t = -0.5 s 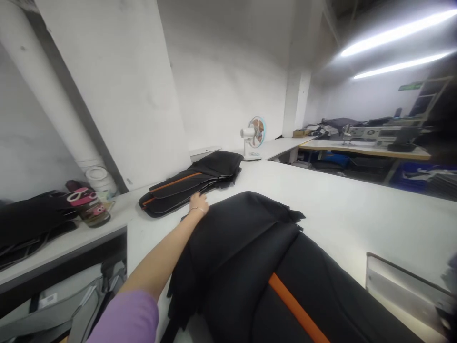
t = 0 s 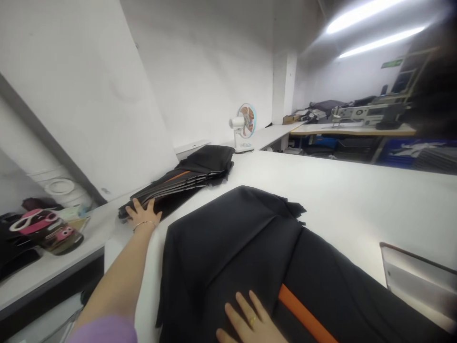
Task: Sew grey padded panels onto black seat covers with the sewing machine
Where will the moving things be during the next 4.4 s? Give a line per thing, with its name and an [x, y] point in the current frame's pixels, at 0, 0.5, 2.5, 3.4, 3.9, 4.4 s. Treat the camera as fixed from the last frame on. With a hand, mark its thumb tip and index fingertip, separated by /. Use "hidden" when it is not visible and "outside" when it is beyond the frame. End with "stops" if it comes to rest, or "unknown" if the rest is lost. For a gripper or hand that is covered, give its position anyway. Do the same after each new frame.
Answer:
black seat cover with orange stripe: [278, 276] [286, 295] outside outside outside outside
stack of black seat covers: [182, 181] [176, 190] hidden hidden hidden hidden
left hand: [161, 211]/[152, 201] [200, 220]/[199, 210] [431, 328]/[422, 320] outside outside outside
right hand: outside/[213, 330] outside unknown

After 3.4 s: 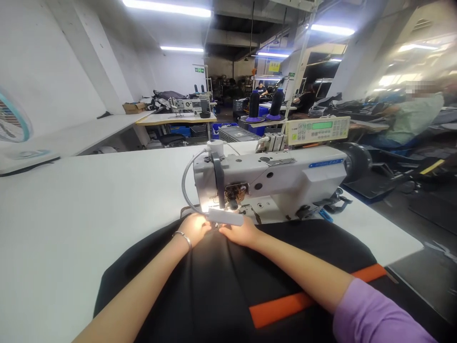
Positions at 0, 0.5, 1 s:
black seat cover with orange stripe: [243, 286] [242, 285] [254, 276]
right hand: [221, 229]/[224, 229] [231, 281]/[229, 275] unknown

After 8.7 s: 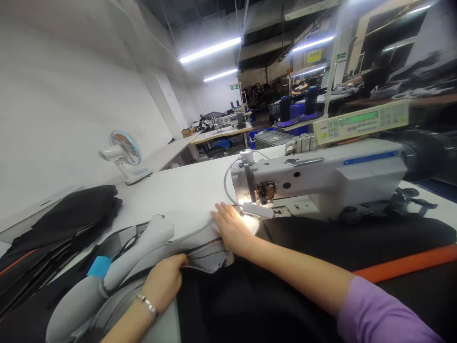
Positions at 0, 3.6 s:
long grey padded panel: [168, 262] [207, 266]
left hand: [173, 275]/[188, 272] [225, 216]/[228, 219]
right hand: [220, 232]/[212, 224] [221, 228]/[222, 219]

